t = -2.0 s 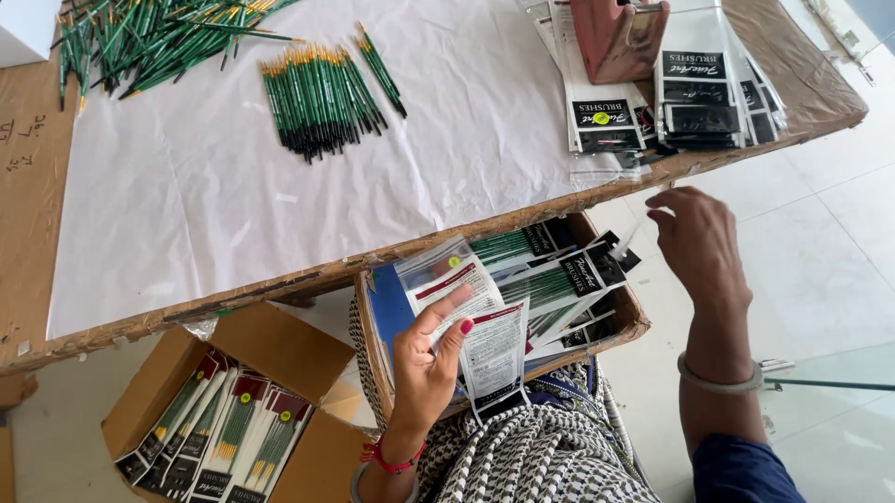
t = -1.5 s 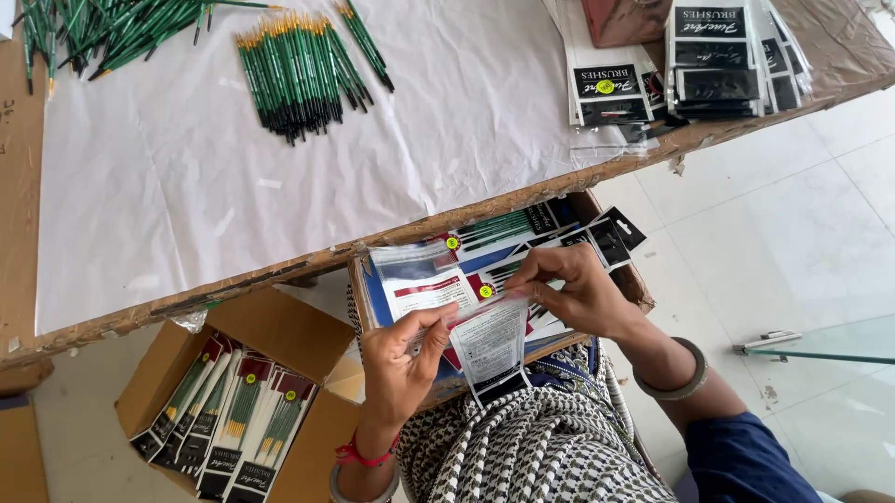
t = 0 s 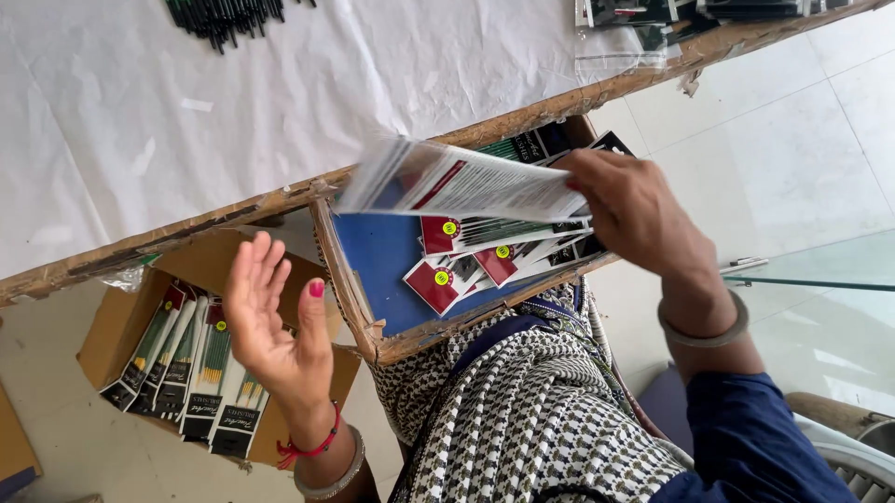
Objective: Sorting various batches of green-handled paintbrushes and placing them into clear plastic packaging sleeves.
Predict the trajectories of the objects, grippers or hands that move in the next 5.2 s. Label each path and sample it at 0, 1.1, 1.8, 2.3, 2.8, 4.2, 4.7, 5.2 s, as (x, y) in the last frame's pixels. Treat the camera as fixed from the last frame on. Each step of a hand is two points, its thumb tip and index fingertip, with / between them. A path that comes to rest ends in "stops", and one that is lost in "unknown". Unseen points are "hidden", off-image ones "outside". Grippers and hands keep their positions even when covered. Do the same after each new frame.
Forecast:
clear plastic brush sleeves with printed inserts: (482, 184) (455, 207) (454, 215) stops
large bunch of green paintbrushes: (255, 14) (255, 14) (255, 14) (255, 14) outside outside outside outside
left hand: (326, 286)/(263, 251) (281, 384)/(184, 348) unknown
right hand: (568, 182)/(554, 182) (477, 209)/(459, 160) (403, 110)/(394, 91) outside outside (320, 65)/(314, 60) (314, 71)/(302, 53) (315, 72)/(304, 61)

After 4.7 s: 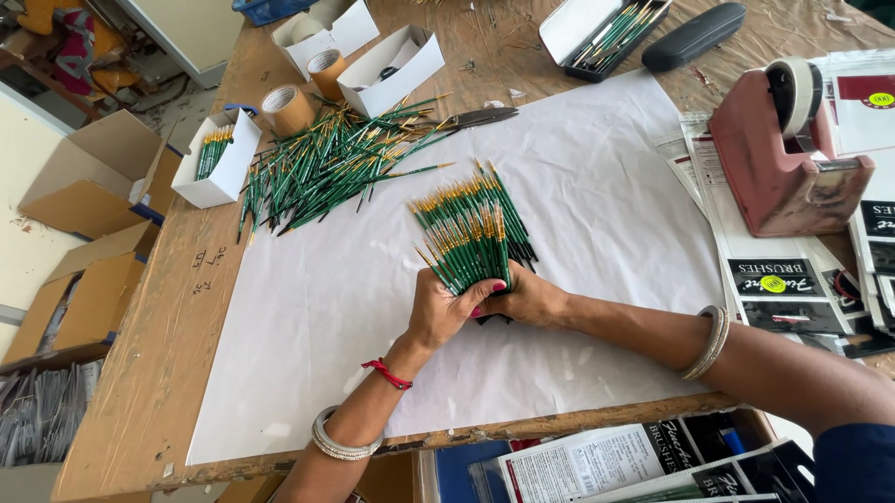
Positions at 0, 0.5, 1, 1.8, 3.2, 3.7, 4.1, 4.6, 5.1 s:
left hand: (498, 279)/(496, 273) (493, 275)/(491, 270) (452, 256)/(450, 256) (354, 220)/(362, 213) (494, 290)/(508, 264) (494, 292)/(509, 265) (443, 239)/(442, 232) (442, 237)/(445, 241) (457, 241)/(454, 249)

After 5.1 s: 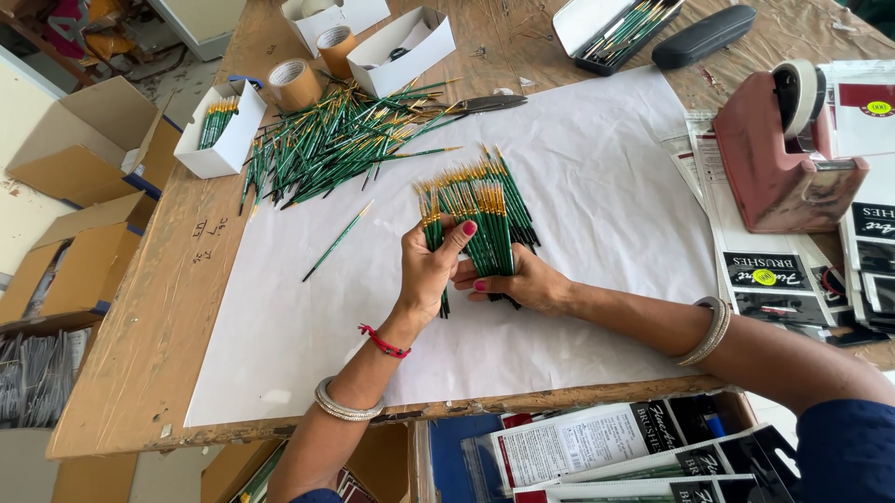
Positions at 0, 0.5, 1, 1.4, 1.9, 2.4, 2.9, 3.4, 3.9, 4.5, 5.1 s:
large bunch of green paintbrushes: (485, 240) (489, 243) (490, 243) (482, 217) (483, 222) (469, 235) (490, 224) (479, 222) (444, 189) stops
small bunch of green paintbrushes: (435, 249) (432, 244) (435, 240) (440, 291) (273, 339) (264, 337) stops
large bunch of green paintbrushes: (513, 200) (513, 200) (513, 200) (513, 200) (513, 200) (513, 200) (513, 200) (513, 200) (499, 192) (466, 201) (452, 242)
left hand: (463, 223)/(460, 231) (463, 221)/(466, 229) (466, 222)/(471, 228) (463, 288)/(450, 303) (309, 342)/(288, 306) (317, 238)/(314, 236) (376, 149)/(391, 144) (486, 249)/(483, 218) (389, 199)/(399, 195) (375, 216)/(414, 181) (486, 277)/(487, 250)
right hand: (476, 285)/(456, 268) (475, 286)/(455, 271) (474, 284)/(454, 278) (481, 244)/(479, 267) (488, 232)/(480, 264) (481, 252)/(490, 277) (482, 251)/(467, 261) (482, 253)/(480, 255) (487, 179)/(514, 175) (461, 228)/(455, 233) (460, 291)/(456, 285)

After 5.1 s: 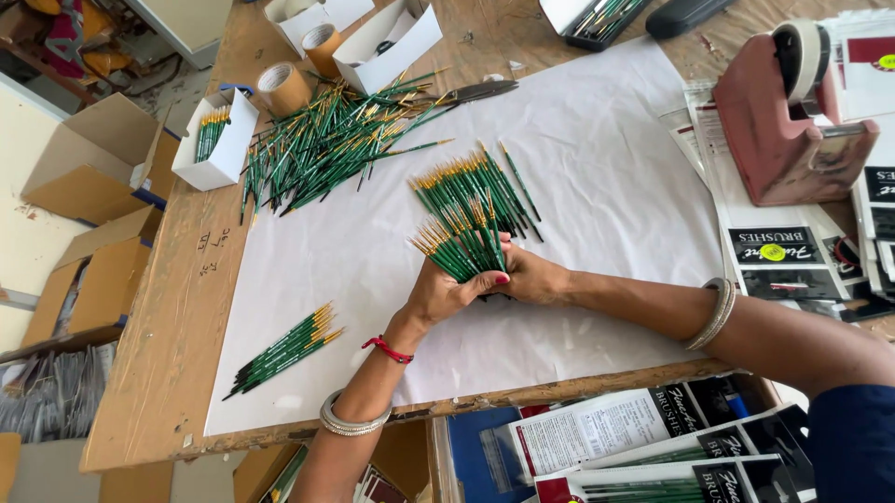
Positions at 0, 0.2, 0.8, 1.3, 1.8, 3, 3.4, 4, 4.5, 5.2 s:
large bunch of green paintbrushes: (467, 249) (477, 240) (470, 239) (460, 245) (466, 250) (433, 263) (424, 264) (434, 264) (426, 268) (336, 321)
small bunch of green paintbrushes: hidden hidden hidden hidden hidden (432, 253) (432, 252) (440, 246) (440, 247) (309, 259)
left hand: (504, 276)/(503, 248) (505, 269)/(504, 247) (501, 264)/(505, 243) (504, 266)/(506, 251) (460, 243)/(472, 228) (449, 224)/(455, 225) (426, 217)/(443, 221) (474, 230)/(479, 235) (465, 228)/(473, 238) (332, 255)/(320, 258)
right hand: (479, 290)/(474, 284) (477, 295)/(468, 277) (478, 293)/(470, 281) (480, 293)/(476, 286) (478, 291)/(464, 277) (480, 288)/(457, 276) (482, 293)/(459, 278) (488, 291)/(468, 278) (490, 297)/(465, 283) (495, 220)/(492, 245)

